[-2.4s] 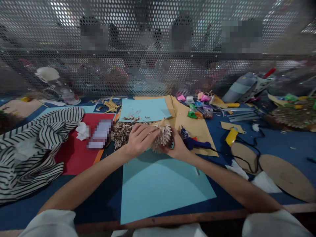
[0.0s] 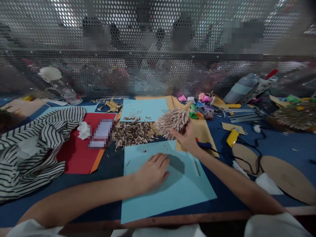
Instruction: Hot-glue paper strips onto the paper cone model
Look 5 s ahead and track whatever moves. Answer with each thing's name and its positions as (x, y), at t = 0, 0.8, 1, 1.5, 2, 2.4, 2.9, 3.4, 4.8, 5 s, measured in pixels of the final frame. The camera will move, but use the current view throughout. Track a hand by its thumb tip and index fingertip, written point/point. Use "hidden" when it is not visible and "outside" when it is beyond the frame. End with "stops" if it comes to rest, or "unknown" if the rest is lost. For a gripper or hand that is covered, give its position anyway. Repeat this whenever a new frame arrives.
spiky paper cone model: (173, 123) (171, 124) (170, 125) (167, 129) (161, 136) (159, 138) stops
large light blue paper sheet: (164, 177) (163, 175) (162, 172) (159, 167) stops
blue hot glue gun: (200, 144) (200, 144) (200, 144) (200, 144) (200, 144) (200, 144) (200, 144) (188, 140) (189, 133) (188, 134)
left hand: (169, 172)/(171, 160) (167, 198)/(173, 163) unknown
right hand: (171, 129)/(181, 113) (170, 130)/(179, 114) (169, 132)/(179, 115) (167, 137)/(174, 120) (162, 144)/(167, 125) (161, 146)/(165, 126) (160, 147)/(164, 125) (192, 145)/(186, 131) (184, 138)/(184, 141) (183, 138)/(183, 140)

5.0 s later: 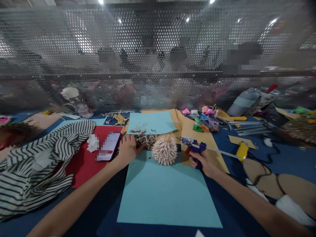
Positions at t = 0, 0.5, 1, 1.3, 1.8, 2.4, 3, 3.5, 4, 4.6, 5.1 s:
blue hot glue gun: (195, 148) (196, 147) (196, 148) (196, 148) (196, 148) (196, 148) (197, 148) (197, 148) (199, 148) (201, 152) (200, 152)
small paper strip: hidden hidden hidden hidden hidden hidden hidden (140, 131) (142, 130) (158, 139) hidden
left hand: (144, 143)/(134, 138) (141, 139)/(139, 137) (142, 129)/(138, 135) (141, 129)/(137, 135) (140, 130)/(140, 132) (140, 134)/(141, 134) (142, 137)/(140, 140) (141, 133)/(140, 135) (143, 130)/(140, 131) (157, 140)/(160, 141) (168, 138)/(174, 139)

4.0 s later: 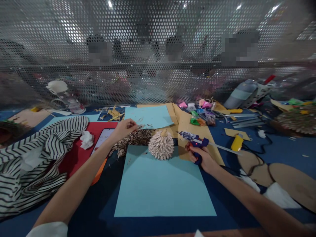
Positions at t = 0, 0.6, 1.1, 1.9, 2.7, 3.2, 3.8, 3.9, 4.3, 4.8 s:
spiky paper cone model: (161, 144) (161, 144) (162, 144) (159, 139) (159, 137) stops
blue hot glue gun: (196, 142) (197, 146) (196, 146) (197, 145) (197, 145) (196, 147) (191, 153) stops
small paper strip: (137, 126) (154, 134) hidden hidden hidden (165, 144) (161, 149) stops
left hand: (139, 126)/(136, 127) (152, 135)/(155, 136) (164, 133)/(170, 134) (162, 124)/(167, 124) (162, 126)/(167, 125) (161, 147)/(165, 145) (159, 151)/(161, 150) (159, 151)/(162, 149) (158, 150)/(158, 148) (158, 150)/(156, 150)
right hand: (190, 147)/(189, 147) (190, 149)/(189, 152) (190, 149)/(188, 151) (191, 147)/(190, 151) (191, 147)/(190, 150) (191, 149)/(190, 152) (184, 157)/(183, 162) (183, 157)/(182, 163) (180, 158)/(183, 167) (181, 158)/(184, 166)

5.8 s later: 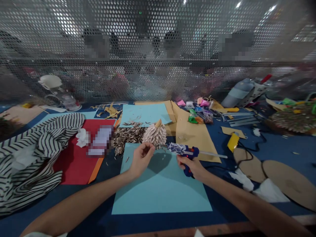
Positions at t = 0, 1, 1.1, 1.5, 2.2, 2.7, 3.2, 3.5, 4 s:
blue hot glue gun: (186, 152) (185, 153) (185, 152) (185, 153) (189, 152) (192, 140) (189, 142) (191, 144) (191, 144)
right hand: (177, 156)/(181, 164) (177, 158)/(182, 165) (177, 159)/(182, 165) (177, 159)/(181, 164) (179, 154)/(182, 161) (194, 147)/(192, 139) (192, 145)/(189, 137) (162, 149)/(168, 127) (160, 146)/(166, 126)

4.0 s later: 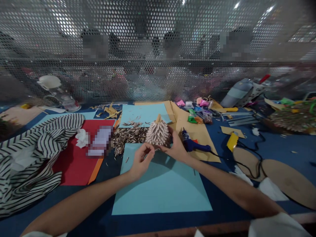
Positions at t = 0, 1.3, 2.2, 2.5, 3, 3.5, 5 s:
small paper strip: (155, 149) (158, 131) stops
left hand: (154, 150)/(153, 154) (153, 139)/(160, 136) (156, 138)/(161, 135) (157, 139)/(162, 135) (159, 138)/(160, 133) (158, 137)/(161, 134) (158, 135)/(159, 131)
right hand: (159, 146)/(166, 126) (161, 152)/(166, 130) stops

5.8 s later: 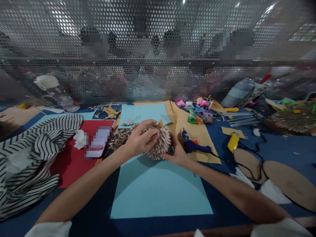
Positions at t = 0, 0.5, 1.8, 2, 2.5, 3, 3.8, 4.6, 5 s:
left hand: (156, 136)/(160, 133) (156, 136)/(160, 133) (156, 135)/(161, 133) (156, 136)/(161, 133) (156, 136)/(161, 132) (156, 136)/(161, 133) (156, 136)/(161, 133) (160, 140)/(159, 122) (163, 143)/(160, 122)

